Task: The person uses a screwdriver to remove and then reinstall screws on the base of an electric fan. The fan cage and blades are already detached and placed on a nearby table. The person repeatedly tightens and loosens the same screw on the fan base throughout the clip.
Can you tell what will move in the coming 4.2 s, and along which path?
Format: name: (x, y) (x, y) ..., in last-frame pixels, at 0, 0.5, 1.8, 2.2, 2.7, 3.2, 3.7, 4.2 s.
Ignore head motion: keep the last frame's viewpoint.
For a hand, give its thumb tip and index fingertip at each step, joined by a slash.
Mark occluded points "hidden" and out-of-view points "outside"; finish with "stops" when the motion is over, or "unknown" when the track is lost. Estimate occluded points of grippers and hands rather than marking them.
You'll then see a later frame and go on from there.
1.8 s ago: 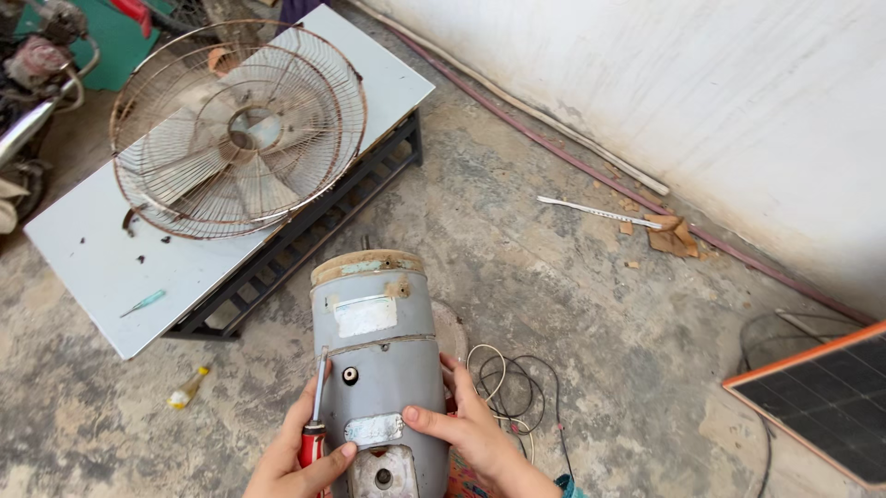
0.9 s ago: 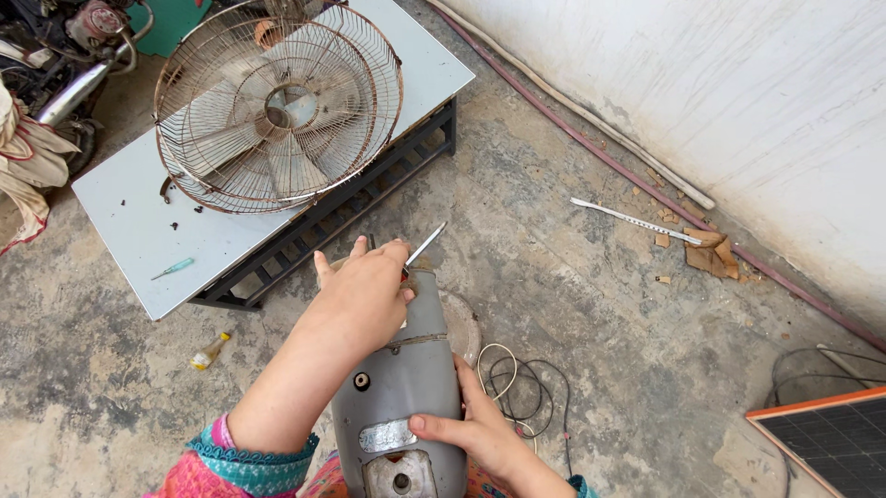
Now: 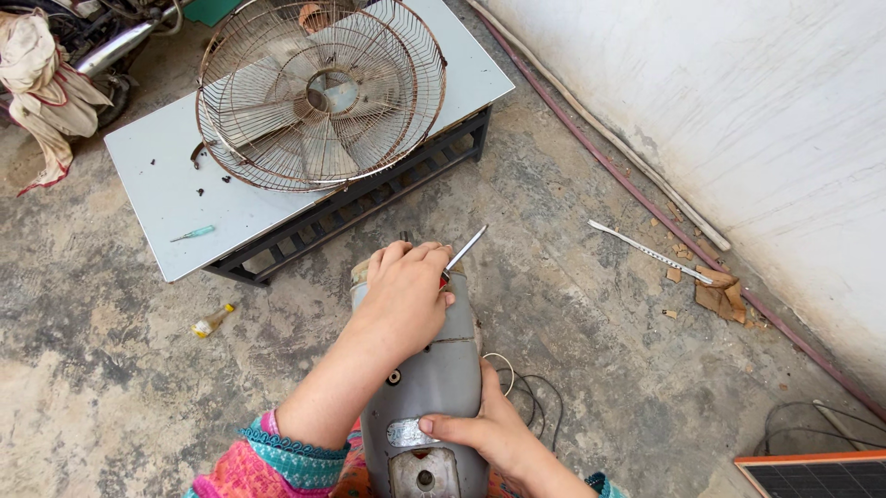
red and white handled screwdriver: (450, 268) (447, 276) (423, 273) (429, 272) (433, 270) (431, 278) (437, 277) (378, 257)
left hand: (446, 296)/(448, 251) (442, 302)/(444, 248) (431, 302)/(437, 235) (433, 298)/(442, 245) (432, 301)/(445, 253) (432, 308)/(458, 250) (441, 307)/(464, 251) (399, 287)/(405, 229)
right hand: (430, 421)/(468, 357) (430, 421)/(472, 355) (468, 257)/(445, 258) (467, 252)/(444, 254) (470, 257)/(451, 261) (475, 392)/(469, 262) (469, 384)/(473, 254) (459, 422)/(476, 296)

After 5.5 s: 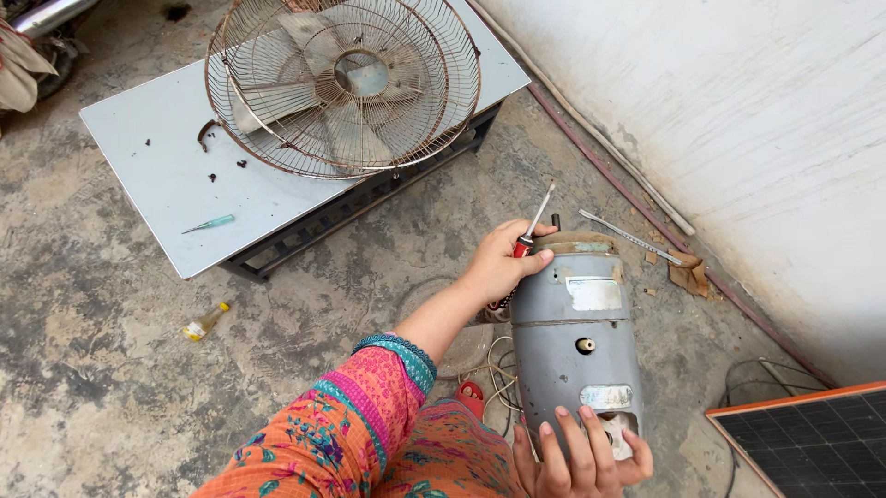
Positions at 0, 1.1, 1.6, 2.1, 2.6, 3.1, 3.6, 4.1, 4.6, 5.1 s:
red and white handled screwdriver: (525, 242) (519, 250) (505, 239) (583, 245) (602, 239) (623, 255) (630, 256) (623, 255) (552, 252) (409, 350)
gray fan motor housing on pedestal: (577, 353) (586, 343) (620, 357) (668, 370) (692, 373) (673, 364) (649, 355) (619, 362) (660, 389) (595, 404)
left hand: (552, 256)/(551, 231) (545, 250)/(542, 231) (540, 244)/(541, 219) (604, 261)/(598, 223) (606, 258)/(603, 235) (610, 276)/(605, 259) (608, 269)/(609, 259) (600, 275)/(603, 257) (577, 265)/(569, 229) (434, 323)/(419, 294)
right hand: (526, 432)/(549, 435) (536, 440)/(542, 424) (589, 423)/(625, 420) (615, 405)/(633, 350) (605, 443)/(605, 395) (619, 433)/(587, 378) (591, 418)/(564, 383) (588, 399)/(569, 369) (657, 382)/(656, 343) (614, 341)/(625, 300)

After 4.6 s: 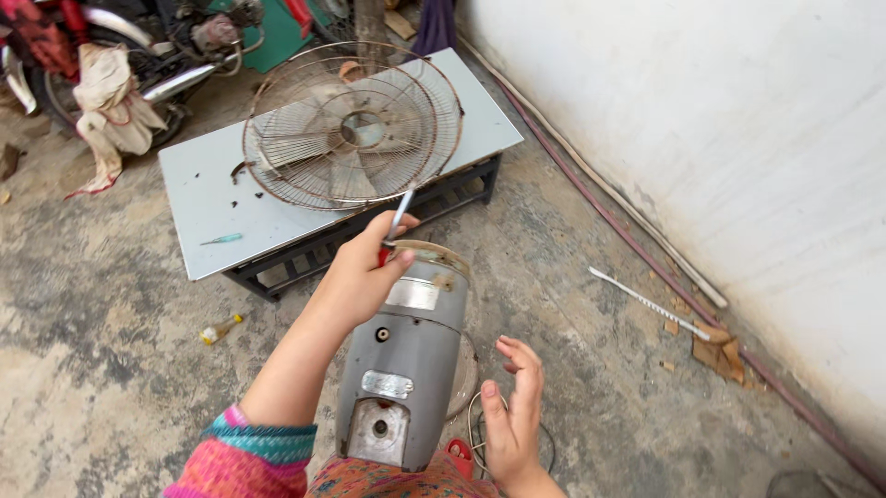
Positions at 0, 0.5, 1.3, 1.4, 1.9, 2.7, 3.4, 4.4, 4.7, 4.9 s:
red and white handled screwdriver: (389, 241) (243, 309) (16, 320) (9, 320) (35, 262) (236, 147) (238, 131) (267, 172) stops
left hand: (413, 255)/(411, 223) (264, 287)/(264, 264) (27, 296)/(43, 275) (18, 295)/(34, 275) (44, 242)/(58, 224) (104, 154)/(96, 148) (158, 158)/(149, 152) (242, 201)/(259, 197) stops
right hand: (488, 383)/(503, 347) (443, 332)/(461, 294) (127, 356)/(149, 301) (109, 350)/(131, 294) (69, 305)/(90, 260) (227, 182)/(260, 150) (218, 154)/(260, 131) (247, 182)/(290, 168) (250, 185)/(293, 175) (249, 185)/(292, 176)

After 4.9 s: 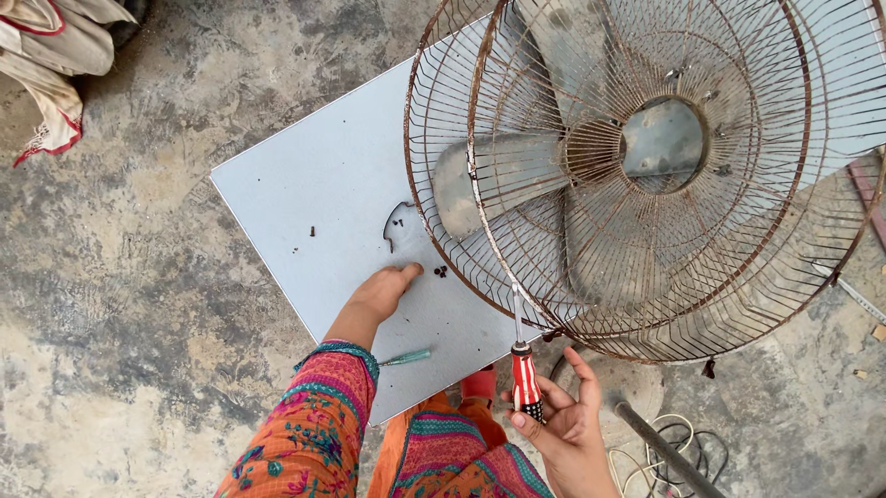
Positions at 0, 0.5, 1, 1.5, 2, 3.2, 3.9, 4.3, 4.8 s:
red and white handled screwdriver: (522, 358) (527, 360) (539, 372) (576, 472) outside outside outside outside outside
small dark screw: hidden hidden (395, 269) (524, 475) outside outside outside outside outside
left hand: (396, 286)/(419, 271) (402, 286)/(417, 262) (396, 274)/(386, 248) (513, 482)/(496, 434) outside outside outside outside outside
right hand: (518, 416)/(565, 351) (523, 416)/(569, 352) (528, 432)/(576, 358) outside/(590, 434) outside outside outside outside outside

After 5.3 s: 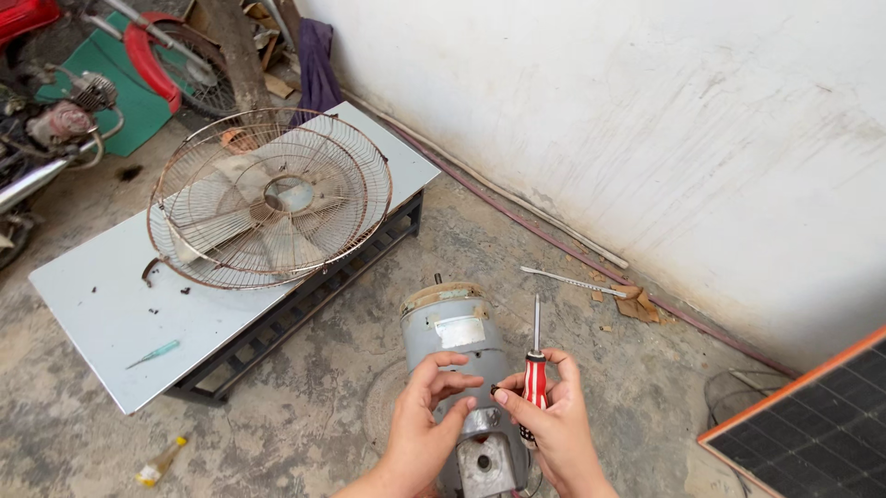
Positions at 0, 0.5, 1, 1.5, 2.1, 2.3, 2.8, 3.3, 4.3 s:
red and white handled screwdriver: (534, 368) (502, 321) (494, 316) (502, 316) (502, 318) (500, 317) (491, 309) (489, 305) (514, 291)
small dark screw: (494, 390) (482, 358) (485, 353) (493, 353) (494, 355) (491, 353) (481, 346) (475, 342) hidden
left hand: (472, 404)/(464, 363) (440, 398)/(418, 367) (427, 392)/(404, 364) (434, 393)/(414, 369) (456, 398)/(439, 374) (467, 397)/(449, 371) (462, 384)/(446, 361) (476, 353)/(475, 325) (484, 349)/(476, 318)
right hand: (504, 392)/(535, 355) (489, 357)/(498, 315) (491, 349)/(491, 309) (499, 351)/(498, 310) (500, 352)/(501, 314) (496, 351)/(497, 312) (487, 343)/(487, 305) (479, 340)/(484, 300) (504, 315)/(510, 288)

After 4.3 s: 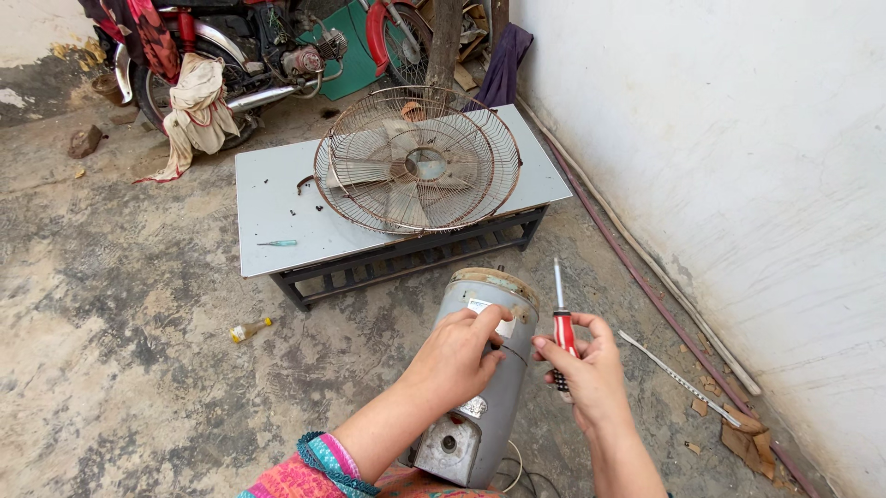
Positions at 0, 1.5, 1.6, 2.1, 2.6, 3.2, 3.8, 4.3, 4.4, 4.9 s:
red and white handled screwdriver: (562, 324) (589, 351) (589, 349) (580, 350) (578, 351) (589, 366) (564, 345) (543, 333) (542, 333) (536, 330)
left hand: (497, 355)/(502, 321) (488, 350)/(501, 309) (488, 348)/(500, 309) (486, 353)/(508, 313) (495, 349)/(506, 306) (487, 349)/(480, 281) (484, 354)/(448, 270) (473, 365)/(447, 284) (475, 366)/(449, 285) (477, 372)/(450, 289)
right hand: (539, 340)/(562, 320) (584, 372)/(588, 343) (584, 373)/(588, 341) (587, 375)/(600, 348) (589, 378)/(599, 357) (601, 383)/(647, 334) (572, 361)/(611, 286) (547, 343)/(582, 266) (546, 343)/(579, 266) (536, 339)/(563, 262)

